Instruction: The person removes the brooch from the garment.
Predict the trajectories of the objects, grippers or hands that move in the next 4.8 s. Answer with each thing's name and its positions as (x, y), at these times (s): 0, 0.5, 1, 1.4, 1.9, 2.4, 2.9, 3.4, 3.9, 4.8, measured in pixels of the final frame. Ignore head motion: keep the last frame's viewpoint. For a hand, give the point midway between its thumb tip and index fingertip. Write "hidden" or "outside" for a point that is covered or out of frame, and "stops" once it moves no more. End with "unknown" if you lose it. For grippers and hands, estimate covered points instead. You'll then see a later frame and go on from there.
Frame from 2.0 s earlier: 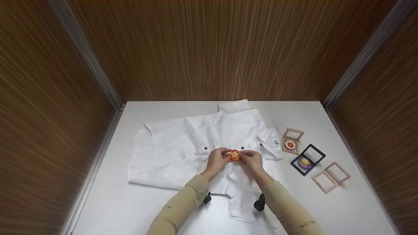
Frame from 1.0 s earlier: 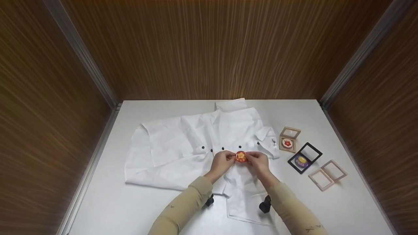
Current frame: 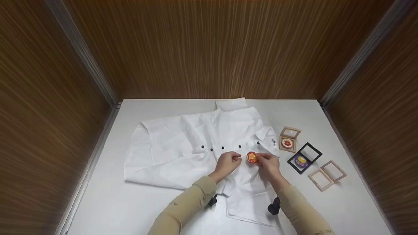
round red and yellow brooch: (251, 157) (258, 157) (263, 159) (268, 160) (273, 163) (278, 167) (285, 171) (292, 174) (299, 177) (312, 181)
left hand: (244, 157) (249, 157) (252, 160) (256, 163) (260, 166) (264, 169) (266, 172) (268, 173) (271, 175) (277, 180)
right hand: (259, 154) (265, 155) (271, 157) (275, 157) (280, 161) (287, 164) (294, 167) (300, 171) (309, 175) (322, 179)

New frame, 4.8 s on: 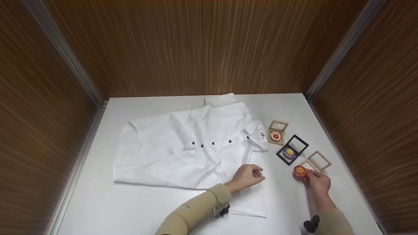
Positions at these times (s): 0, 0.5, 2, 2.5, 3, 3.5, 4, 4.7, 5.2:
round red and yellow brooch: (300, 172) (304, 170) (308, 168) stops
left hand: (266, 173) (267, 174) (261, 170) (258, 169) (255, 166) (252, 165) (247, 162) (240, 162) (235, 160)
right hand: (309, 169) (313, 168) (319, 166) (320, 167) (319, 166) (316, 164) (307, 160) (291, 157) (285, 156)

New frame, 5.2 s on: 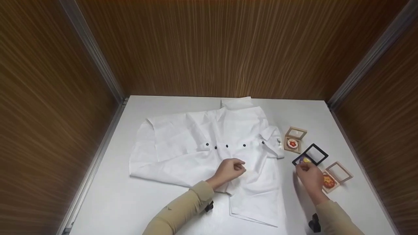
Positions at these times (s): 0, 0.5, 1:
left hand: (248, 165) (244, 163) (240, 160)
right hand: (301, 165) (295, 163) (288, 160)

